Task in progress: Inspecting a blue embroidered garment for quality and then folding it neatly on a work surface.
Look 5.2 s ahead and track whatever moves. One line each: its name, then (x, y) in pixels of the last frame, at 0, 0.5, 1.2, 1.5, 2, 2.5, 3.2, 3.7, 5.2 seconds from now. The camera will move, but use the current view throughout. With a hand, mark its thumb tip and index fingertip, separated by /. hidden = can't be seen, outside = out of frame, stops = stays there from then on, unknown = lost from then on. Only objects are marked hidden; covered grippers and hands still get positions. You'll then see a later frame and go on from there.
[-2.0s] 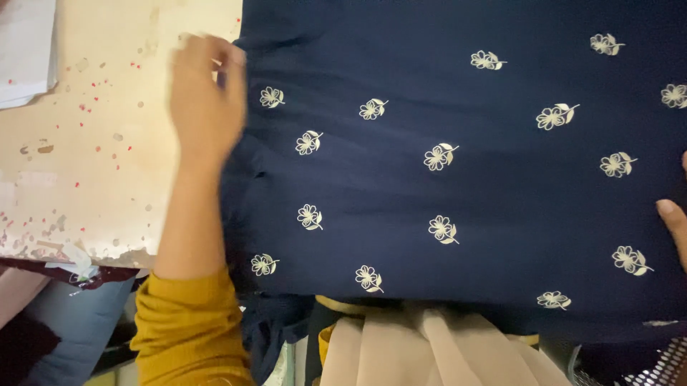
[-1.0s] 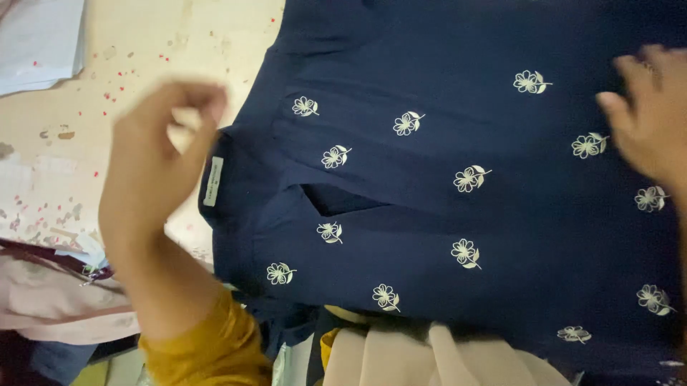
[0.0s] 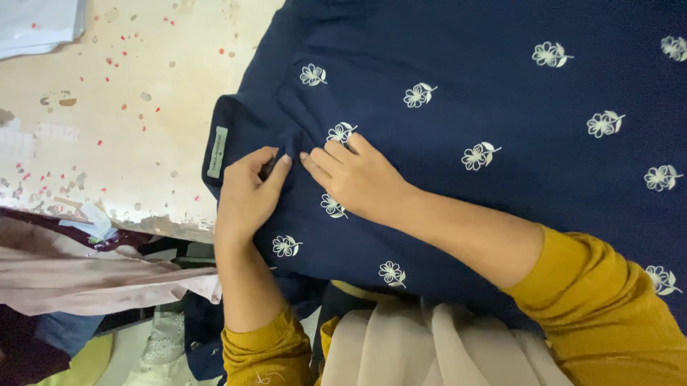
navy blouse with white embroidered flowers: (488, 166) (490, 165) (492, 166) (490, 168) (474, 173) (462, 177) (505, 184) (507, 180) (506, 178)
left hand: (286, 159)/(288, 164) (279, 158)/(287, 161) (289, 156)/(285, 167) (290, 156)/(279, 162) (280, 154)/(265, 158) (280, 158)/(263, 173) (279, 157)/(264, 166) (274, 156)/(261, 170) (295, 151)/(300, 155)
right hand: (316, 169)/(309, 164) (326, 154)/(297, 141) (326, 164)/(306, 158) (342, 170)/(318, 159) outside/(685, 198) outside outside outside unknown

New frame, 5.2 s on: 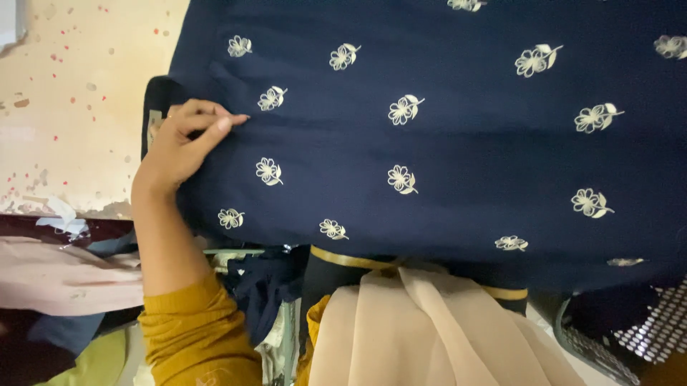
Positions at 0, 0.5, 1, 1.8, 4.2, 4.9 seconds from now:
navy blouse with white embroidered flowers: (440, 123) (432, 103) (438, 60) (426, 46) (428, 104) (475, 56)
left hand: (230, 118)/(240, 123) (304, 134)/(272, 80) unknown

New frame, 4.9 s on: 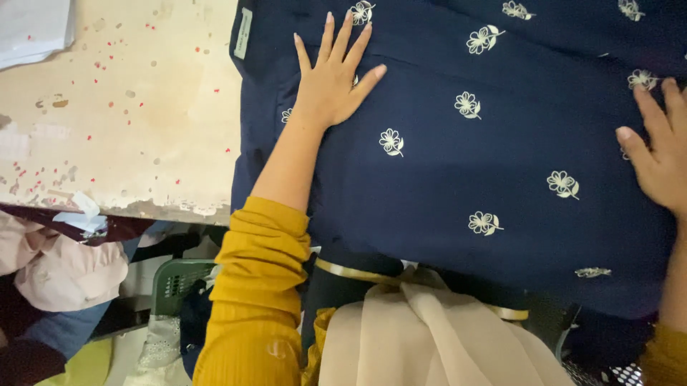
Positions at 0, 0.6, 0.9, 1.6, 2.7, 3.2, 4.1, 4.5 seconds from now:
left hand: (380, 68)/(368, 24) (282, 160)/(250, 111) (293, 174)/(235, 108) (270, 149)/(241, 108) (271, 154)/(241, 110) (261, 153)/(240, 111) (268, 155)/(273, 112) (249, 141)/(240, 86)

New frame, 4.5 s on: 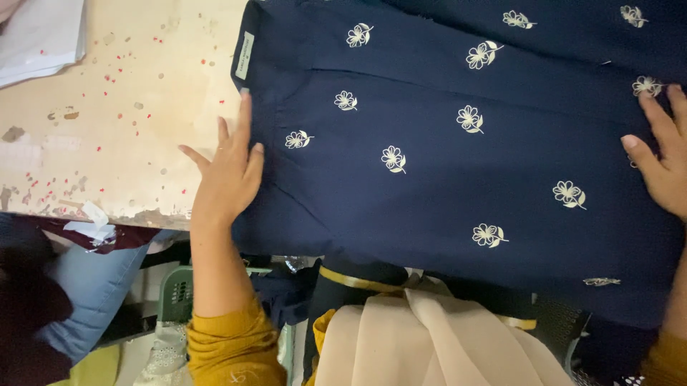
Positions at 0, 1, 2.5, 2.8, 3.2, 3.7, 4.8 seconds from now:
navy blouse with white embroidered flowers: (494, 91) (489, 105) (465, 103) (485, 115) (499, 132) (517, 168) (542, 170)
left hand: (255, 149)/(246, 94) (354, 169)/(331, 126) (235, 130)/(232, 90) (312, 181)/(270, 146) (309, 108)/(293, 69) (383, 99)/(378, 52) (429, 82)/(432, 35)
right hand: (629, 138)/(644, 96) (564, 134)/(556, 88) (426, 162)/(409, 108) (490, 170)/(479, 121) (511, 166)/(500, 117) (501, 250)/(498, 198) outside

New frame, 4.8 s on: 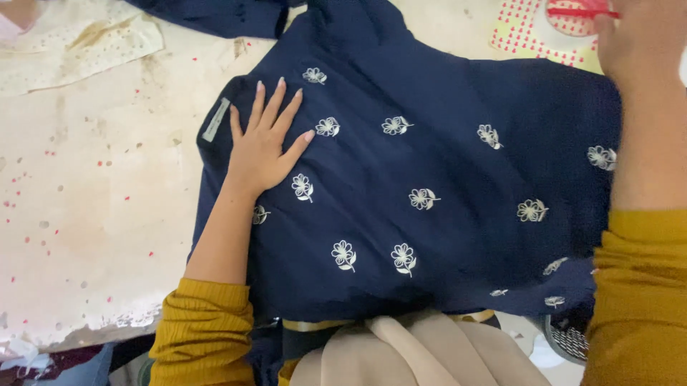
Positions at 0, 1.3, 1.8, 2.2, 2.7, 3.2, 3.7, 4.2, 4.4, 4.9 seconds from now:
navy blouse with white embroidered flowers: (435, 182) (426, 180) (418, 171) (418, 170) (420, 191) (414, 186) (400, 204) (285, 80) (326, 141) (308, 165)
left hand: (311, 132)/(301, 90) (233, 233)/(224, 237) (230, 230)/(222, 232) (229, 229)/(222, 232) (228, 227)/(223, 231) (233, 227)/(225, 228) (87, 114)/(140, 109) outside (207, 280)/(211, 272) (337, 242)/(330, 225)
right hand: (606, 10)/outside (414, 268)/(388, 226) (398, 273)/(369, 233) (388, 287)/(348, 246) (401, 115)/(386, 116) (411, 54)/(402, 47) (674, 77)/(662, 56) (585, 108)/(590, 105) (493, 212)/(482, 207) (358, 237)/(346, 186)

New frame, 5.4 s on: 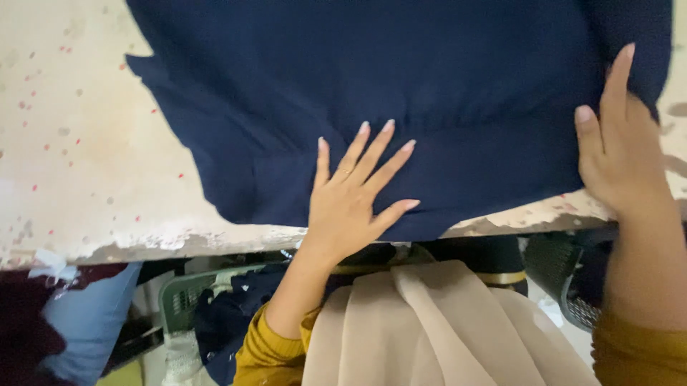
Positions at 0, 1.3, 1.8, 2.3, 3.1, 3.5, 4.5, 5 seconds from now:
navy blouse with white embroidered flowers: (397, 86) (391, 86) (391, 80) (391, 81) (382, 96) (400, 92) (226, 60) (249, 51)
left hand: (418, 200)/(412, 144) (181, 105)/(153, 77) (408, 199)/(373, 126) (413, 208)/(372, 126) (267, 197)/(184, 162) (280, 218)/(246, 154) (265, 145)/(246, 104) (272, 144)/(229, 102)
right hand: (584, 108)/(631, 50) (599, 43)/outside (535, 147)/(593, 77) (521, 181)/(612, 75) (525, 174)/(606, 78) (515, 177)/(585, 79) (651, 182)/outside outside

